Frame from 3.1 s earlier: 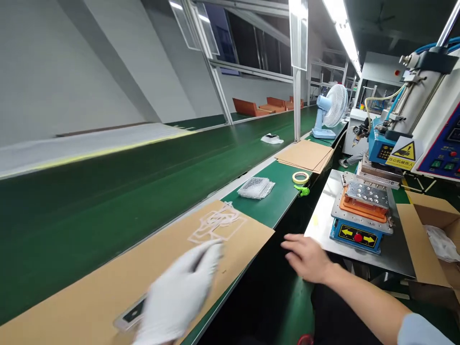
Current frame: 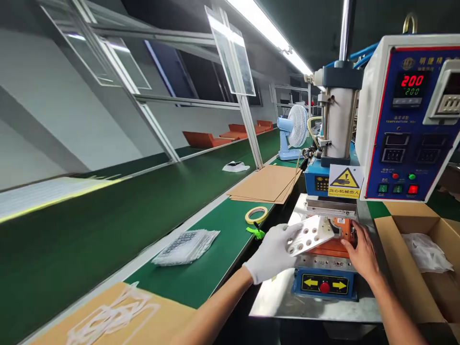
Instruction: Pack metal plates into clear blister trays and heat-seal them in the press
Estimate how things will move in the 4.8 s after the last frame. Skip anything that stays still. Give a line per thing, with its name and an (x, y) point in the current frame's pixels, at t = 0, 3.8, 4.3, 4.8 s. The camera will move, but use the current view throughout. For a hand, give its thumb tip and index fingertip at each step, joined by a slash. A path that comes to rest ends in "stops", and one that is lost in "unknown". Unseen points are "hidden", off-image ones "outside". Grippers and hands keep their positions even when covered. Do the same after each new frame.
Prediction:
perforated metal press plate: (311, 235) (286, 268) stops
clear tray with dark plate on white wrapper: (333, 228) outside outside outside
left hand: (299, 255)/(301, 227) outside outside outside
right hand: (345, 238)/(351, 221) outside unknown

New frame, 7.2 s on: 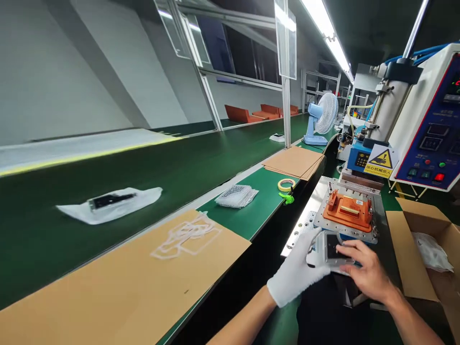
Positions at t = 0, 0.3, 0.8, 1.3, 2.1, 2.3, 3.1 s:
perforated metal press plate: (310, 241) (310, 241) (304, 233) (296, 221) (343, 213) (354, 210) (360, 209)
clear tray with dark plate: (335, 250) (351, 200) (349, 205) (347, 206) hidden hidden hidden
left hand: (322, 255)/(316, 226) (311, 244)/(308, 228) (307, 247)/(303, 223) (302, 230)/(296, 215) unknown
right hand: (343, 260)/(337, 245) (355, 210)/(352, 201) (361, 215)/(362, 203) (362, 220)/(368, 211) (359, 222)/(365, 213) (358, 223)/(365, 213) (363, 224)/(368, 210)

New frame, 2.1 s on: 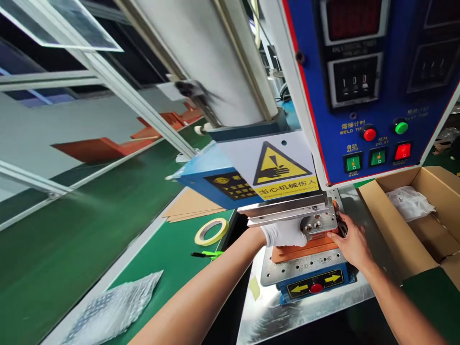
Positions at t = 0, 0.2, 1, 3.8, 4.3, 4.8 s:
perforated metal press plate: (306, 234) (324, 219) (332, 222) (251, 255) (253, 255) (276, 235)
right hand: (331, 232)/(335, 214) (331, 233)/(335, 214) (337, 233)/(336, 211) (271, 240)/(278, 229) stops

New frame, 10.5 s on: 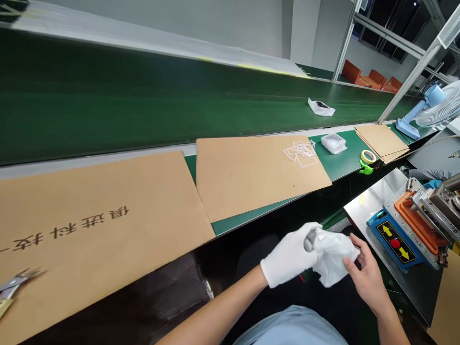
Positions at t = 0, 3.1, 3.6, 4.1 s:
thin white gasket frame: hidden hidden (297, 146) (320, 147)
right hand: (343, 259)/(348, 235) (299, 198)/(304, 198) (297, 157)/(298, 159) (303, 146)/(314, 151)

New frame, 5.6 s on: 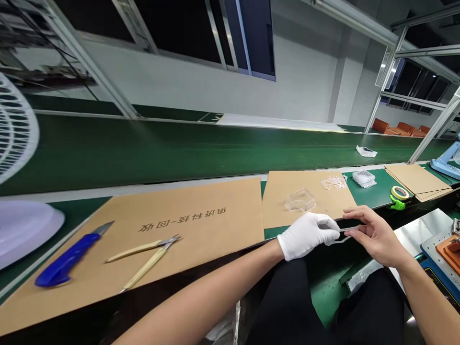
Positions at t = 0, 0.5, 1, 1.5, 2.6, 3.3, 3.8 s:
thin white gasket frame: (338, 235) (309, 230) (300, 201) stops
left hand: (339, 236)/(338, 237) (303, 224)/(304, 228) (295, 196)/(297, 199) (295, 191)/(295, 195) stops
right hand: (349, 230)/(345, 218) (316, 219)/(321, 223) (303, 195)/(310, 203) (305, 191)/(311, 196) (303, 189)/(308, 189) (302, 196)/(309, 191) (305, 201)/(310, 196)

